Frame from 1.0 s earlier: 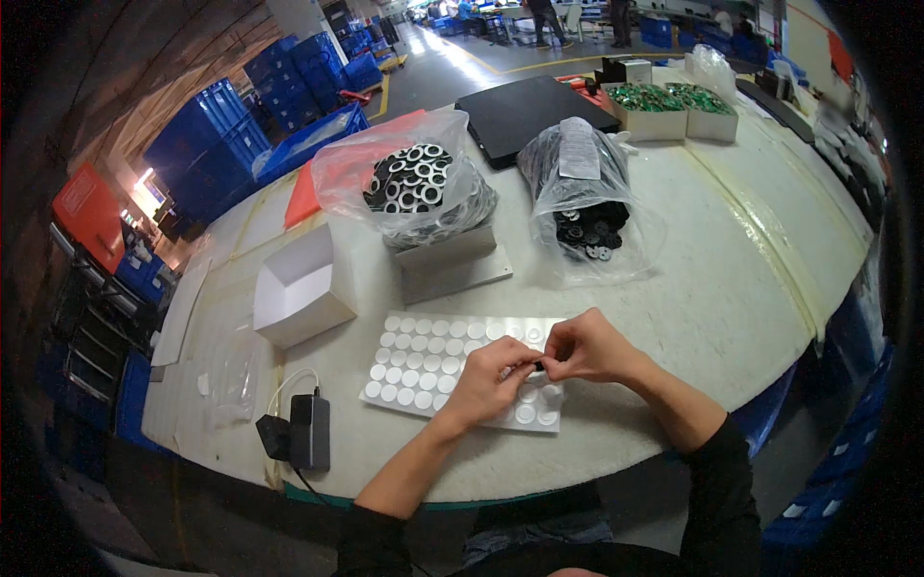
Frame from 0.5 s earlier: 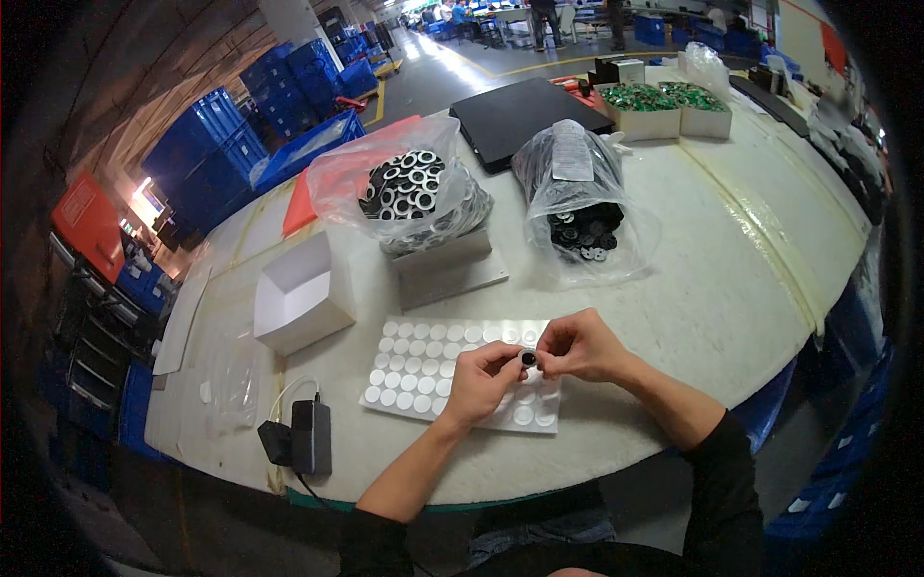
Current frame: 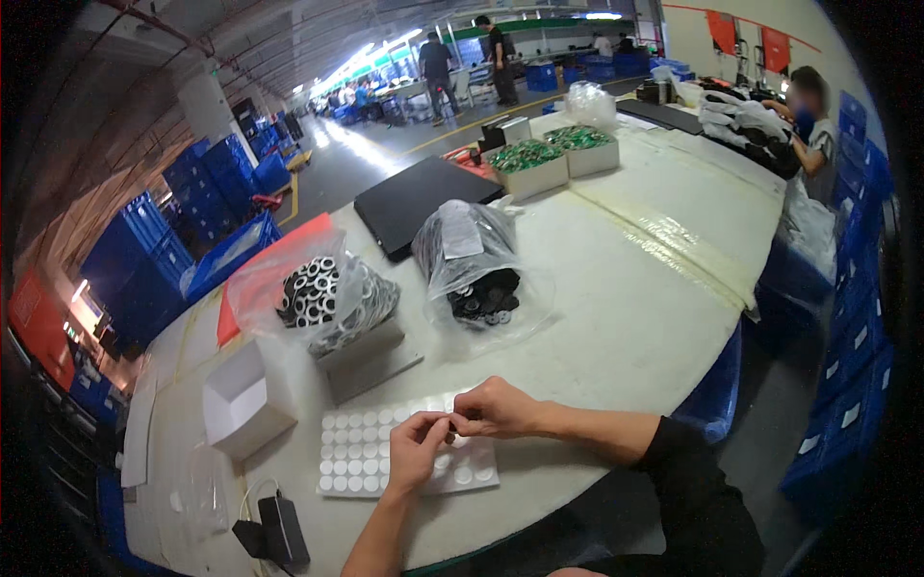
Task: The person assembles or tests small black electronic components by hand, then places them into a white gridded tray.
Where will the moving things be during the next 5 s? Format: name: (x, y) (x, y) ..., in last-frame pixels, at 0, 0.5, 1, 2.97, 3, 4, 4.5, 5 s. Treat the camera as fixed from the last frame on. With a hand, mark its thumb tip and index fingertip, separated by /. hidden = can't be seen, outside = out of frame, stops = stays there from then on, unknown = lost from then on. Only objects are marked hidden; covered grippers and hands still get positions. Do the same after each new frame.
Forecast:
small black disc with white ring: (449, 433) (445, 414) (452, 431) hidden hidden hidden hidden hidden
small black round component: hidden hidden hidden (461, 368) (460, 369) (438, 419) stops
white adhesive ring: hidden hidden hidden (423, 480) (423, 480) (412, 440) (441, 426) (440, 427)
left hand: (452, 427)/(458, 423) (449, 420)/(444, 410) (442, 423)/(448, 422) (424, 479)/(422, 469) (424, 484)/(422, 474) (405, 445)/(405, 441) (433, 425)/(430, 421) (434, 431)/(428, 422)
right hand: (453, 423)/(465, 420) (455, 408)/(461, 423) (460, 428)/(469, 435) (470, 372)/(467, 362) (466, 375)/(463, 365) (447, 417)/(444, 419) (447, 417)/(442, 424) (449, 427)/(443, 424)

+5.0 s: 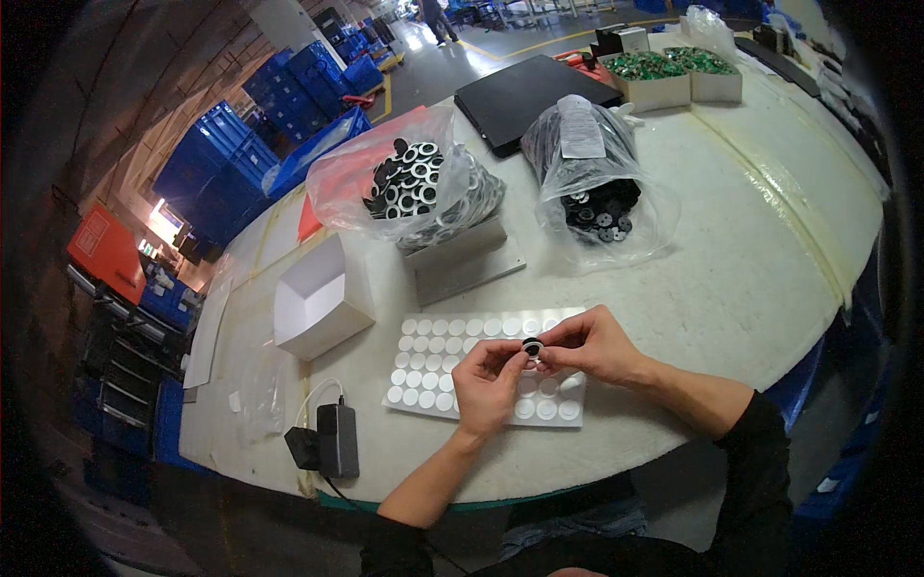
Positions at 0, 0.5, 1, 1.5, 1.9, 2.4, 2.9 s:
small black round component: (531, 346) (537, 356) (539, 370) (540, 367) (531, 360) (535, 365) (524, 352)
left hand: (526, 355)/(521, 343) (529, 356)/(524, 347) (532, 371)/(532, 360) (533, 371)/(539, 352) (528, 363)/(531, 352) (531, 359)/(536, 358) (517, 349)/(521, 342)
right hand: (543, 353)/(536, 348) (549, 360)/(548, 359) (541, 368)/(544, 361) (545, 362)/(552, 357) (543, 364)/(538, 353) (545, 361)/(544, 351) (622, 233)/(619, 219)

